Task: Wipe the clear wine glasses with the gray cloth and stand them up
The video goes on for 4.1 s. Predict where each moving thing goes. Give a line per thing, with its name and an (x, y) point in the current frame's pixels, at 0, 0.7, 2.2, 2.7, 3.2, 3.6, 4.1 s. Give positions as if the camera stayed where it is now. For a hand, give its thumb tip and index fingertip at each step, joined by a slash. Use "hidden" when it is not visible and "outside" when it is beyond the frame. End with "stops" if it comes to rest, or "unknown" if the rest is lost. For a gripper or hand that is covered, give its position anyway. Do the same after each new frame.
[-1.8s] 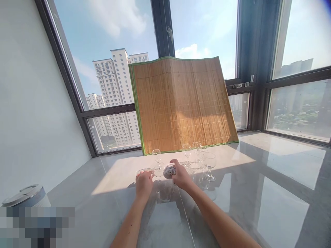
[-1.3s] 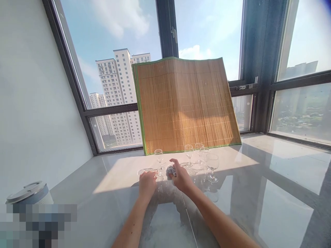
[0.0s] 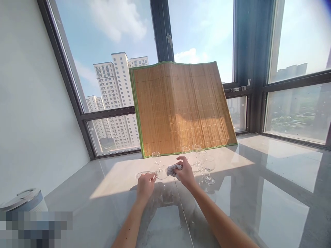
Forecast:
gray cloth: (173, 169) (176, 165) (173, 163) (177, 164) (173, 169) (168, 173) (167, 172)
clear wine glass: (161, 174) (164, 173) hidden (193, 163) stops
clear wine glass: (156, 158) (156, 158) (156, 158) (156, 160) (155, 167) (158, 166) (162, 176)
left hand: (154, 178)/(158, 179) (166, 180)/(162, 186) unknown
right hand: (176, 170)/(177, 160) (177, 163)/(183, 159) (176, 167)/(175, 157) (180, 164)/(181, 156) (176, 168)/(175, 160) (172, 173)/(169, 164) (170, 175)/(167, 168)

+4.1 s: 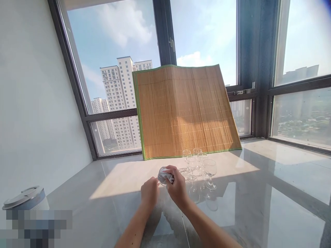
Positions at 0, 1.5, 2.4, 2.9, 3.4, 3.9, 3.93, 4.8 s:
gray cloth: (165, 175) (167, 179) (174, 167) (228, 163) (222, 164) (221, 165) (221, 164) (224, 165)
clear wine glass: (161, 179) (161, 181) (152, 170) (162, 175) (183, 174) (194, 171) stops
left hand: (157, 183)/(159, 184) (156, 181)/(157, 182) (160, 176)/(161, 178) (173, 183)/(171, 184) (194, 187)/(191, 188) (200, 185)/(199, 184) (200, 185)/(199, 185) (181, 180)/(179, 187)
right hand: (169, 178)/(165, 171) (172, 180)/(169, 168) (178, 168)/(179, 161) (230, 163)/(231, 156) (224, 164)/(223, 156) (224, 164)/(224, 156) (224, 164)/(224, 156) (227, 165)/(227, 158)

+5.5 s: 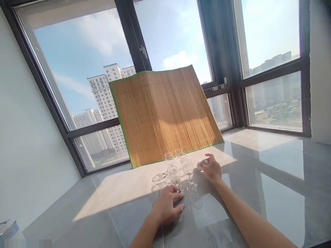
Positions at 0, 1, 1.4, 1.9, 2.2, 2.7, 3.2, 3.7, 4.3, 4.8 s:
clear wine glass: (175, 170) (175, 170) (175, 170) (160, 183) (121, 183) stops
clear wine glass: (174, 177) (128, 170) stops
clear wine glass: (188, 170) (188, 170) (188, 170) (188, 170) (188, 170) (188, 170) (188, 171) (121, 197) (113, 188) (113, 188)
left hand: (184, 208)/(187, 197) (146, 181)/(147, 184) (180, 190)/(180, 181) (171, 211)/(172, 199) (134, 198)/(132, 192) (153, 203)/(155, 203) (204, 209)/(199, 188) (132, 235)/(132, 213) (135, 219)/(136, 215) (199, 186)/(195, 175)

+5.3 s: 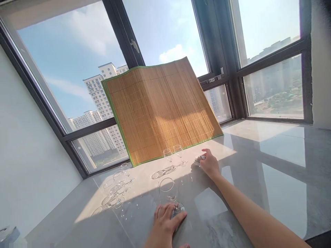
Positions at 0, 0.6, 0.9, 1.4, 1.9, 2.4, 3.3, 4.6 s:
gray cloth: (200, 160) (199, 160) (198, 160) (196, 163) (195, 164) (193, 165) (191, 161) (196, 163)
clear wine glass: (168, 191) (135, 175) stops
clear wine glass: (168, 155) (168, 155) (168, 155) (168, 156) (149, 179) (131, 177) (126, 184) (126, 184)
clear wine glass: (178, 152) (178, 152) (178, 152) (178, 152) (178, 152) (178, 152) (178, 152) (134, 186)
left hand: outside/(186, 214) (149, 180)/(147, 177) (157, 190)/(155, 182) (182, 174)/(178, 166) (162, 207)/(161, 191) (147, 190)/(142, 183) (177, 180)/(175, 170) (145, 203)/(147, 199)
right hand: (203, 160)/(202, 151) (203, 160)/(201, 151) (203, 160)/(200, 151) (201, 165)/(195, 155) (197, 167)/(192, 151) (198, 171)/(193, 155) (197, 164)/(193, 151) (199, 166)/(196, 151)

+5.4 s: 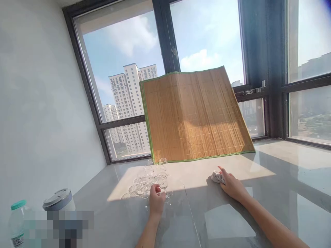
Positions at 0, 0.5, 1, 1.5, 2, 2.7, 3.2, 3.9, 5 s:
gray cloth: (218, 177) (186, 171) (188, 176) (203, 170) (197, 171) (188, 175) (184, 177) (188, 173) (187, 175)
clear wine glass: (162, 182) (162, 182) (162, 182) (162, 182) (160, 180) (176, 174) (178, 178) (180, 183) (182, 181)
left hand: (163, 192)/(160, 188) (163, 193)/(164, 193) (160, 192)/(159, 189) (159, 191)/(155, 200) (163, 190)/(156, 182) (178, 181)/(172, 173) (176, 182)/(172, 174) (173, 186)/(179, 184) (172, 185)/(177, 182)
right hand: (224, 182)/(218, 168) (192, 177)/(191, 163) (193, 182)/(192, 167) (204, 176)/(210, 167) (199, 176)/(201, 165) (194, 181)/(192, 166) (185, 180)/(184, 163) (190, 175)/(189, 162) (189, 179)/(189, 168)

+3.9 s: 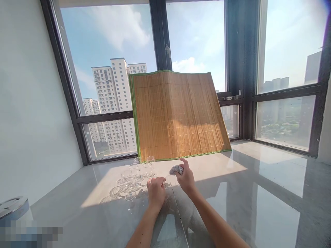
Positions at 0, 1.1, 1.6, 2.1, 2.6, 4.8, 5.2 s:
gray cloth: (176, 170) (176, 173) (174, 178) (182, 167) (171, 184) (166, 190) (163, 190)
clear wine glass: (168, 182) (170, 179) (168, 180) (171, 176) (154, 168) (166, 172) (165, 171)
left hand: (160, 185)/(167, 182) (160, 184)/(164, 180) (160, 183)/(164, 182) (165, 183)/(168, 185) (161, 172)/(164, 176) (146, 180)/(146, 177) (148, 177)/(148, 174)
right hand: (178, 172)/(178, 160) (178, 177)/(178, 166) (174, 179)/(175, 169) (182, 167)/(187, 164) (172, 187)/(172, 178) (174, 195)/(163, 183) (172, 195)/(163, 183)

